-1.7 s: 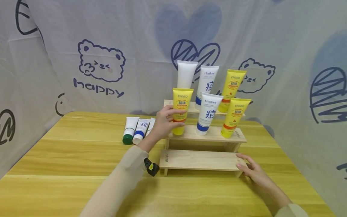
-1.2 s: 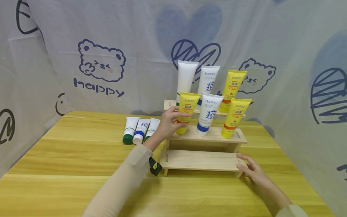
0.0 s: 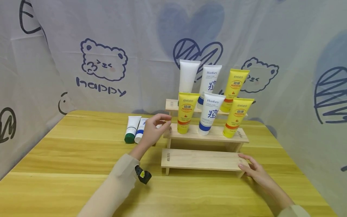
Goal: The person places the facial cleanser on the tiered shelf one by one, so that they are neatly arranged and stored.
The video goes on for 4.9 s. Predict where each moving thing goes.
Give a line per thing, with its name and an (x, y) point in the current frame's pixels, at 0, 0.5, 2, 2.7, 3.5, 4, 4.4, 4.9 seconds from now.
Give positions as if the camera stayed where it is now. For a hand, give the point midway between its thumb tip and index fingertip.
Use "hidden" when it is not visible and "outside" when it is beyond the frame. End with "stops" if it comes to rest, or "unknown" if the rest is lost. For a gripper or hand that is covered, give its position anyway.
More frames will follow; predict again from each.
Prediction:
white tube with green cap: (132, 129) (132, 129) (132, 129) (132, 129) (130, 131) (125, 130) (123, 127) (126, 126)
left hand: (170, 119) (158, 122) (133, 125) (133, 128) (132, 130) (128, 128) (128, 128) (130, 126)

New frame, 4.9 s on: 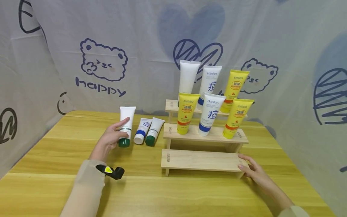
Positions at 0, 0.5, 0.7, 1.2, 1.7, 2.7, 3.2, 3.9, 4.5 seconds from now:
white tube with green cap: (126, 126) (130, 123) (133, 123) (140, 125) (152, 129) (197, 138) (214, 140) (232, 142) (239, 143)
left hand: (130, 126) (136, 124) (137, 122) (143, 128) (156, 133) (197, 143) (214, 145) (231, 148) (236, 150)

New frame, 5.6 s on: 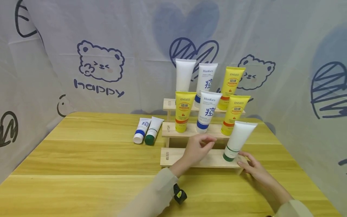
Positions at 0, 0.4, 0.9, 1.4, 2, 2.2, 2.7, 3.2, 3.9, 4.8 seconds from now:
white and blue cleanser tube: (142, 130) (142, 130) (142, 130) (142, 130) (142, 130) (142, 130) (141, 130) (142, 130) (139, 129) (140, 117)
left hand: (212, 140) (200, 134) (181, 122) (151, 116) (142, 123) (141, 123) (141, 126) (141, 127) (138, 125) (140, 118)

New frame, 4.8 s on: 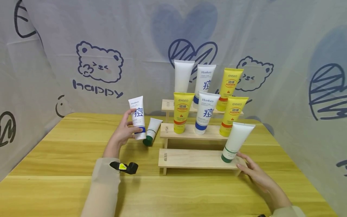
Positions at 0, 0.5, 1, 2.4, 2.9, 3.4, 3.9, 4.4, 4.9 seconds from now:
white and blue cleanser tube: (138, 118) (143, 117) (142, 119) (191, 133) (204, 139) (209, 141) stops
left hand: (139, 118) (142, 117) (150, 123) (194, 140) (204, 147) (208, 150) (206, 150) (193, 143) (182, 143)

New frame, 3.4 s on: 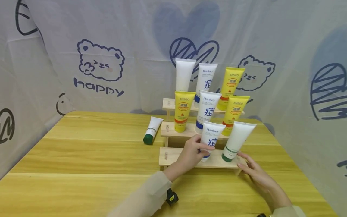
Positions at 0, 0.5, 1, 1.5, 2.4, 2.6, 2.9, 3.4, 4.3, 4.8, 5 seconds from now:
left hand: (209, 149) (206, 149) (194, 142) (183, 142) (153, 131) (149, 129) (148, 127) (151, 126) (155, 128) (154, 127) (152, 125)

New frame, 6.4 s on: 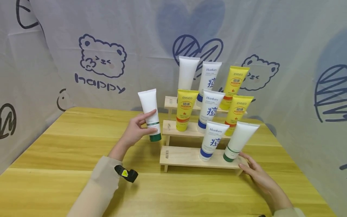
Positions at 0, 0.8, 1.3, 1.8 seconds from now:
white tube with green cap: (151, 115) (169, 126) (182, 133) (186, 137)
left hand: (156, 119) (174, 133) (185, 143) (189, 147)

